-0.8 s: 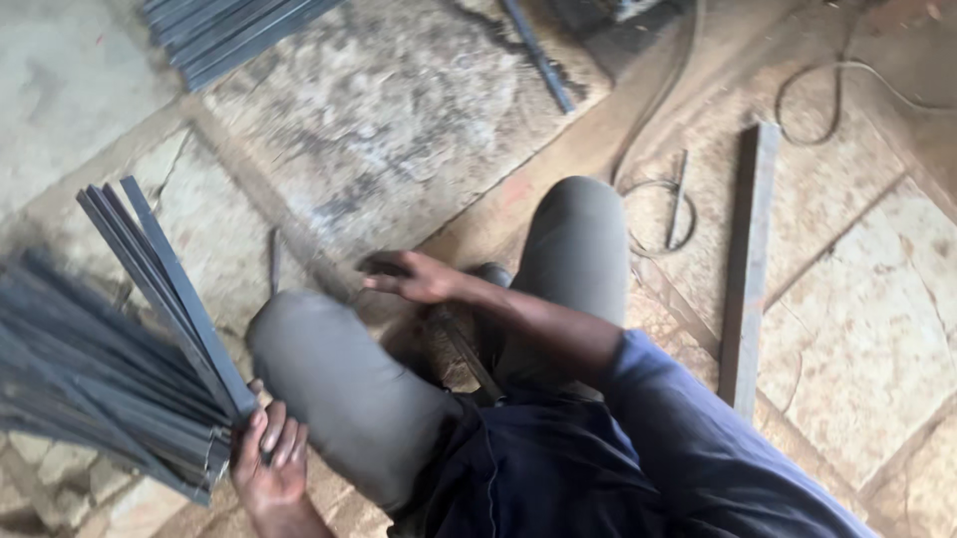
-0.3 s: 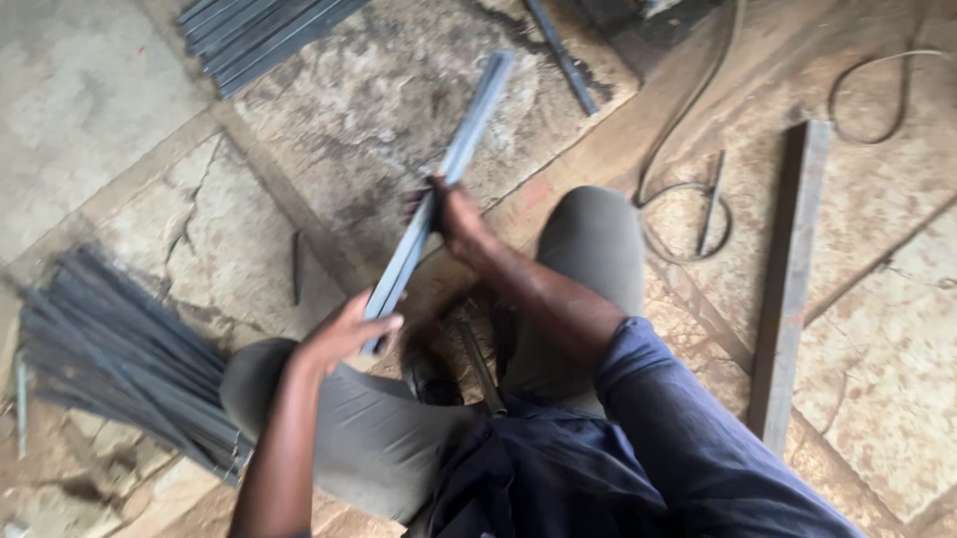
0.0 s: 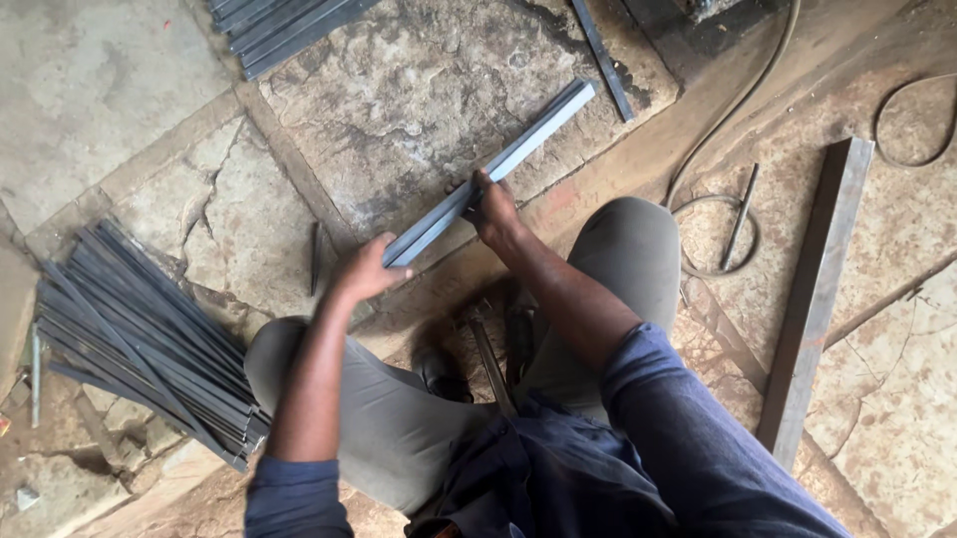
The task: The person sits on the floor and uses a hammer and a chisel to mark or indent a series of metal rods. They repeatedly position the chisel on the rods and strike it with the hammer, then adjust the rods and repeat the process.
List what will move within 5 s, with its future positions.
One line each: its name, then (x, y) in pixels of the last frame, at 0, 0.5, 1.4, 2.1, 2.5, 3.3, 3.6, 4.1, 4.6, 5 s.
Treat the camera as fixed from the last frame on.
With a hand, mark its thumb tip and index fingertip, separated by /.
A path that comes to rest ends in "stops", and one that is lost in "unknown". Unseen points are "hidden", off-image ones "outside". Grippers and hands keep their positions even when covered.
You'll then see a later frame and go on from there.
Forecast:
flat blue-grey metal strip: hidden hidden (444, 147) (444, 147) (436, 172) (414, 137) (397, 125) stops
flat blue-grey metal strip: hidden hidden hidden hidden hidden (471, 181) (471, 181) (468, 181) (458, 163) (457, 156)
flat blue-grey metal strip: (481, 178) (467, 164) (434, 170) stops
left hand: (412, 272)/(392, 232) (393, 239)/(364, 200) (437, 204)/(367, 154) (333, 204)/(325, 188) (351, 233)/(354, 222) (348, 223)/(347, 220) (355, 235)/(352, 230) (367, 240)/(366, 240) (368, 225)/(362, 218) (369, 226)/(354, 202)
right hand: (482, 169)/(473, 175) (454, 172)/(452, 194) (448, 216)/(375, 175) (474, 98)/(468, 85) (524, 122)/(521, 119) (522, 117)/(518, 114) (521, 130)/(515, 121) (522, 136)/(510, 122) (530, 111)/(526, 105) (519, 127)/(516, 97)

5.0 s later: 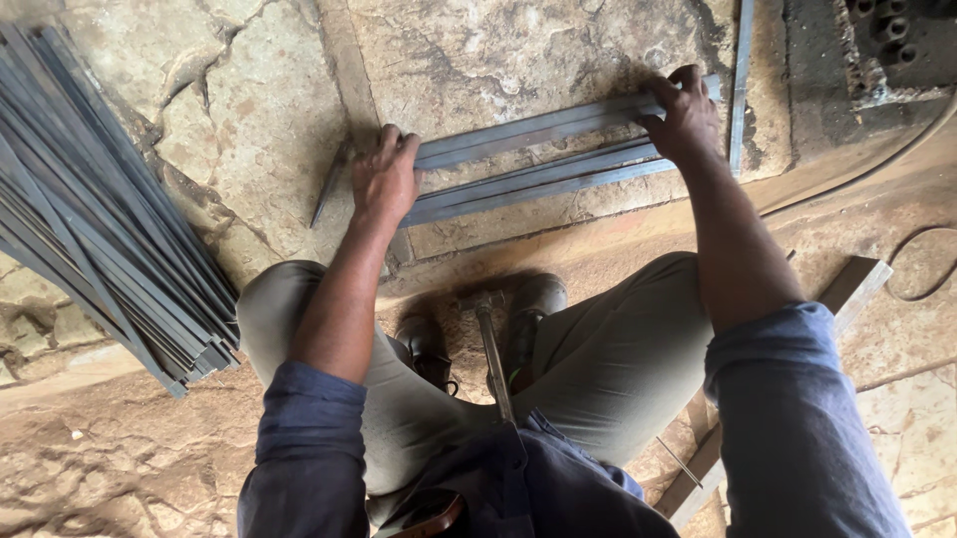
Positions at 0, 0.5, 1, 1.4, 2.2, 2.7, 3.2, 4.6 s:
flat blue-grey metal strip: (550, 167) (550, 167) (554, 161) (554, 146) (557, 135) stops
flat blue-grey metal strip: (550, 176) (550, 176) (550, 176) (550, 176) (550, 176) (553, 159) (560, 145) (560, 145)
flat blue-grey metal strip: (547, 188) (547, 188) (547, 188) (547, 188) (547, 188) (547, 188) (547, 194) (554, 168)
left hand: (420, 175)/(412, 140) (436, 212)/(428, 192) (432, 190)/(430, 162) (433, 171)/(429, 152) (437, 164)/(427, 156) (423, 181)/(429, 178) (451, 209)/(440, 200) (463, 194)/(456, 168)
right hand: (633, 122)/(646, 83) (632, 162)/(627, 137) (627, 144)/(629, 126) (622, 139)/(626, 122) (626, 124)/(640, 115) (625, 146)/(628, 122) (636, 157)/(639, 146) (634, 162)/(641, 148)

